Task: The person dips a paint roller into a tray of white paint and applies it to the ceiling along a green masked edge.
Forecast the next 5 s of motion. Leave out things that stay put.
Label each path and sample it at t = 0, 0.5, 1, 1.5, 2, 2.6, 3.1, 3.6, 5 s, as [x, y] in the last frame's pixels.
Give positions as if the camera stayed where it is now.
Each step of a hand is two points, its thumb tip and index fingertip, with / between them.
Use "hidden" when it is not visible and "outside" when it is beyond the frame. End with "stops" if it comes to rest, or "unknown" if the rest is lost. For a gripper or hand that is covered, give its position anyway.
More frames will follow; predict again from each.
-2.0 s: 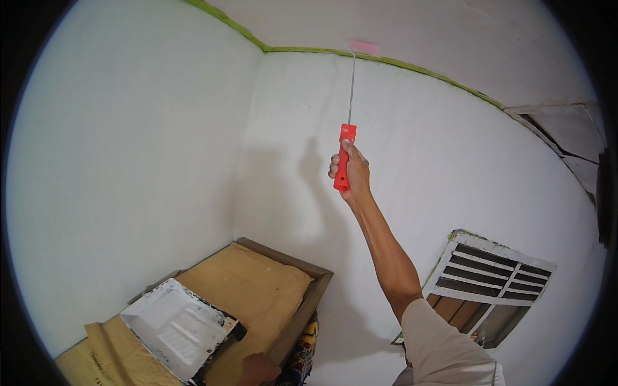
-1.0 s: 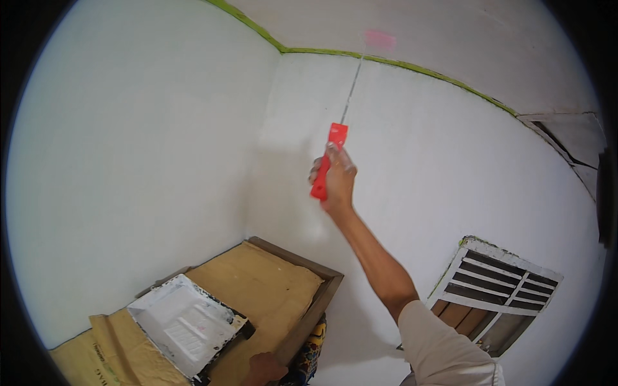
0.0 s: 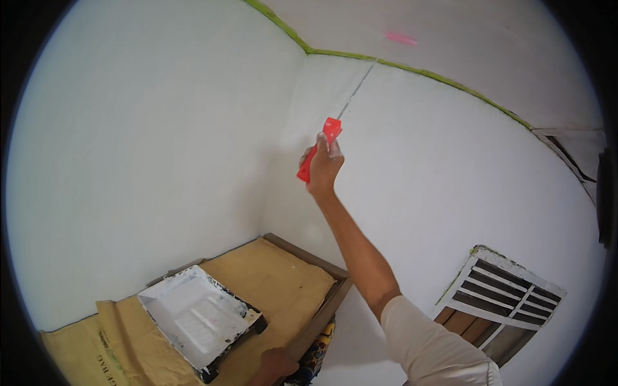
paint roller with red handle: [342, 112] [359, 110] [344, 103] [345, 105] [333, 100] [341, 102] [338, 94] [346, 114] [376, 172]
right hand: [320, 134]/[317, 139] [344, 124]/[341, 128] [330, 117]/[327, 122] [330, 119]/[327, 124] [315, 115]/[312, 121] [322, 125]/[319, 131] [320, 113]/[316, 121] [326, 137]/[323, 141] [364, 222]/[361, 220]

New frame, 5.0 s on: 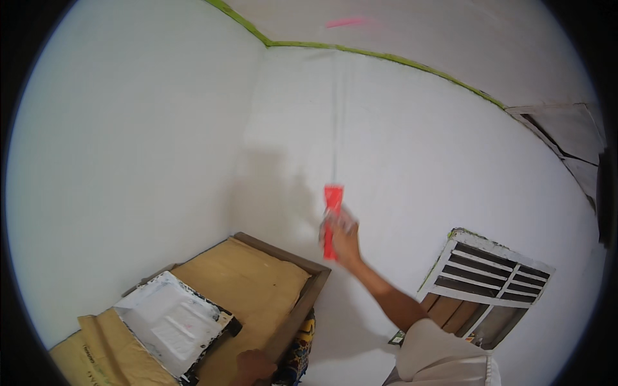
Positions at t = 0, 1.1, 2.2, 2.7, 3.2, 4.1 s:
paint roller with red handle: [334, 159] [246, 306] [244, 335] [246, 338] [254, 341] [262, 347]
right hand: [325, 213]/[322, 211] [303, 344]/[300, 331] [320, 356]/[309, 339] [325, 358]/[313, 341] [333, 359]/[320, 341] [336, 375]/[348, 378]

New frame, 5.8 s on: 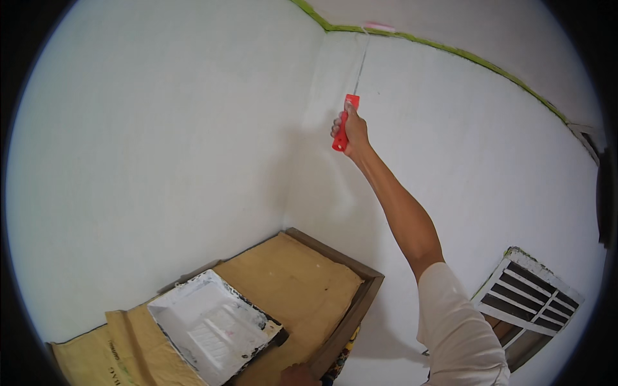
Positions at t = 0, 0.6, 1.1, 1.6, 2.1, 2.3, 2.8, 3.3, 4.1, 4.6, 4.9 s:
paint roller with red handle: [355, 90] [365, 94] [364, 84] [356, 73] [370, 77] [357, 72] [357, 83] [335, 76] [340, 76] [333, 73] [351, 75]
right hand: [348, 101]/[343, 115] [353, 108]/[349, 123] [353, 94]/[349, 108] [339, 87]/[332, 102] [352, 91]/[345, 106] [332, 90]/[324, 111] [343, 97]/[339, 112] [320, 90]/[316, 102] [316, 90]/[313, 100] [315, 86]/[310, 98] [327, 87]/[323, 100]

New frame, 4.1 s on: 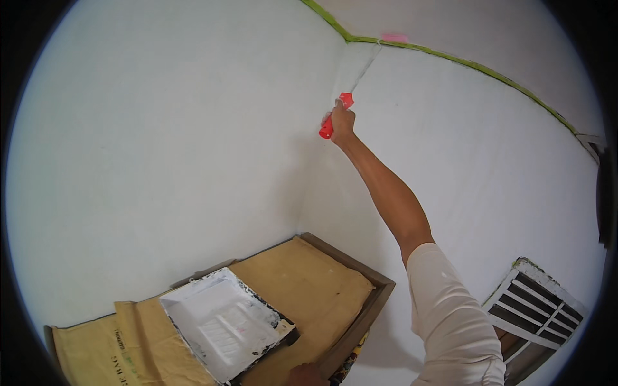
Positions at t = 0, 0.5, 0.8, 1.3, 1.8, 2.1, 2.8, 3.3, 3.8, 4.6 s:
paint roller with red handle: [354, 87] [349, 84] [365, 86] [368, 119] [398, 157] [397, 136] [373, 104] [384, 106] [409, 103] [420, 134]
right hand: [332, 100]/[329, 109] [332, 96]/[327, 106] [343, 97]/[339, 108] [355, 146]/[349, 158] [391, 200]/[394, 209] [385, 166]/[384, 174] [358, 126]/[349, 140] [369, 129]/[358, 146] [391, 120]/[381, 134] [396, 188]/[386, 203]

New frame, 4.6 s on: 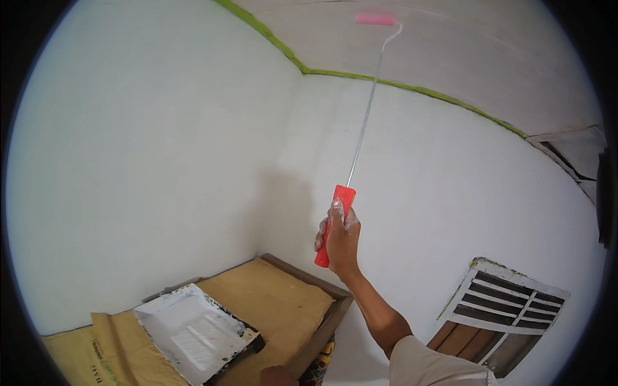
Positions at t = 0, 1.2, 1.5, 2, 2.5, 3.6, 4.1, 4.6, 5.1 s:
paint roller with red handle: [357, 154] [370, 137] [359, 144] [361, 151] [345, 139] [325, 139] [336, 190] [297, 299] [278, 309]
right hand: [339, 199]/[331, 212] [349, 159]/[340, 174] [339, 178]/[331, 193] [336, 192]/[329, 205] [316, 177]/[310, 193] [299, 172]/[292, 188] [308, 243]/[308, 253] [303, 353]/[311, 356] [300, 357]/[307, 357]

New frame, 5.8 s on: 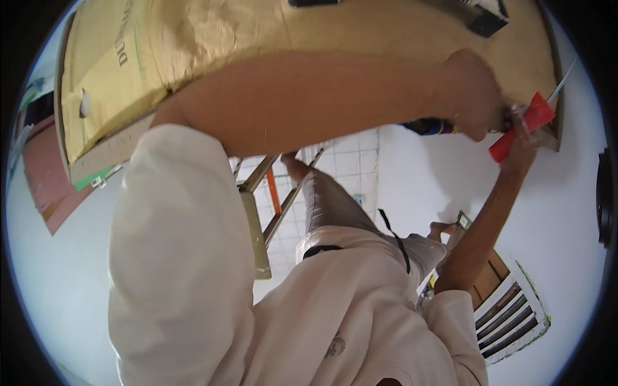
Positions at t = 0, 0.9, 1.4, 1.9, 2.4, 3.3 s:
paint roller with red handle: [560, 85] [530, 95] [533, 99] [541, 92] [544, 76] [543, 61]
left hand: [468, 123]/[473, 114] [206, 208]/[178, 205] [177, 225]/[171, 227] [188, 209]/[155, 208] [186, 140]/[189, 90] [187, 143]/[179, 91]
right hand: [513, 105]/[515, 105] [510, 98]/[510, 95] [519, 96]/[529, 84] [520, 105]/[523, 101] [512, 108]/[515, 109] [497, 100]/[499, 103]

